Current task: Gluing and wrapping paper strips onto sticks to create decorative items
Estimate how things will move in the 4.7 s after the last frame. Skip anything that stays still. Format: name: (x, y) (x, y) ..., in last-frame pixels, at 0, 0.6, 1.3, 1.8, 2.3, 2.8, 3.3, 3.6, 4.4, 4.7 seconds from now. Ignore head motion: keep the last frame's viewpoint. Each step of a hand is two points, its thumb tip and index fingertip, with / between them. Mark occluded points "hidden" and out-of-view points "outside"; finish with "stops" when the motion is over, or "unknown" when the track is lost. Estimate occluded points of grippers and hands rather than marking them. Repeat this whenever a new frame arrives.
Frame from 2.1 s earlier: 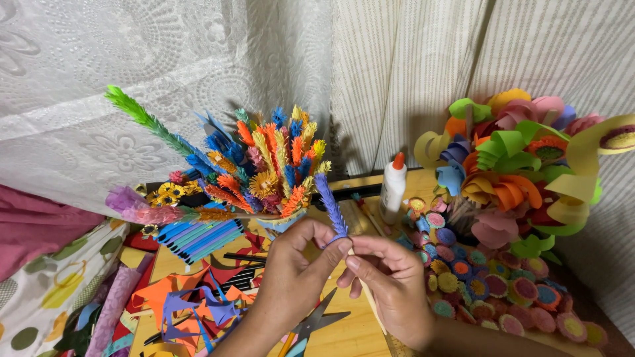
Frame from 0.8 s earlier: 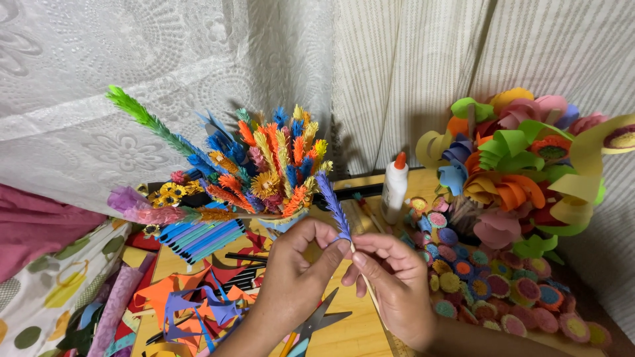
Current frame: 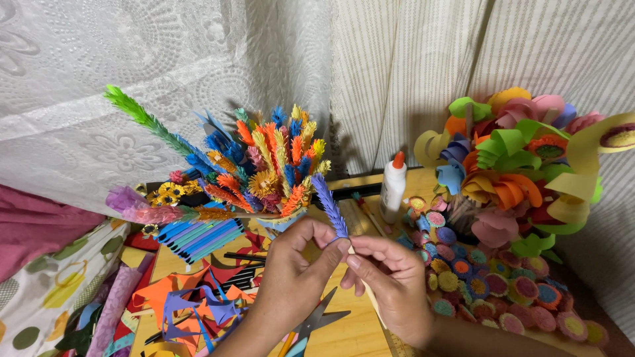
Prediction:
wooden stick wrapped with purple fringed paper: (343, 234) (344, 234) (345, 233) (346, 233) (350, 230) (345, 233) (347, 233) (348, 230) (411, 235) (417, 233)
left hand: (342, 246)/(334, 251) (346, 246)/(335, 251) (342, 247)/(338, 251) (341, 247)/(338, 249) (338, 241)/(338, 244) (342, 243)/(341, 243) (344, 242)/(342, 243) (342, 243)/(342, 245) (354, 248)/(349, 240) (395, 222)/(367, 183)
right hand: (353, 266)/(349, 243) (355, 264)/(348, 241) (354, 264)/(352, 243) (355, 263)/(350, 239) (360, 253)/(352, 230) (358, 257)/(348, 236) (357, 260)/(350, 236) (359, 254)/(351, 232) (422, 256)/(412, 234) (427, 254)/(417, 232)

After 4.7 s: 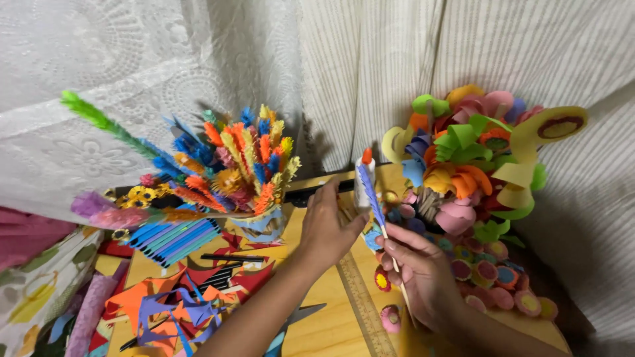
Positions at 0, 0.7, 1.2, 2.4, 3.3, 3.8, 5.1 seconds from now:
wooden stick wrapped with purple fringed paper: (383, 227) (386, 228) (388, 223) (404, 249) (400, 231) stops
white glue bottle with orange cap: (363, 184) (360, 183) (343, 199) (365, 174) (356, 170) (363, 170) (376, 178)
left hand: (362, 217)/(335, 181) (366, 199)/(363, 190) (353, 213)/(344, 194) (349, 165)/(348, 164) (363, 182)/(358, 174) (370, 185)/(362, 171) (386, 197)/(370, 162)
right hand: (392, 246)/(384, 226) (394, 249)/(388, 226) (399, 243)/(391, 224) (408, 241)/(399, 226) (411, 242)/(403, 223) (411, 246)/(402, 227) (406, 249)/(396, 227)

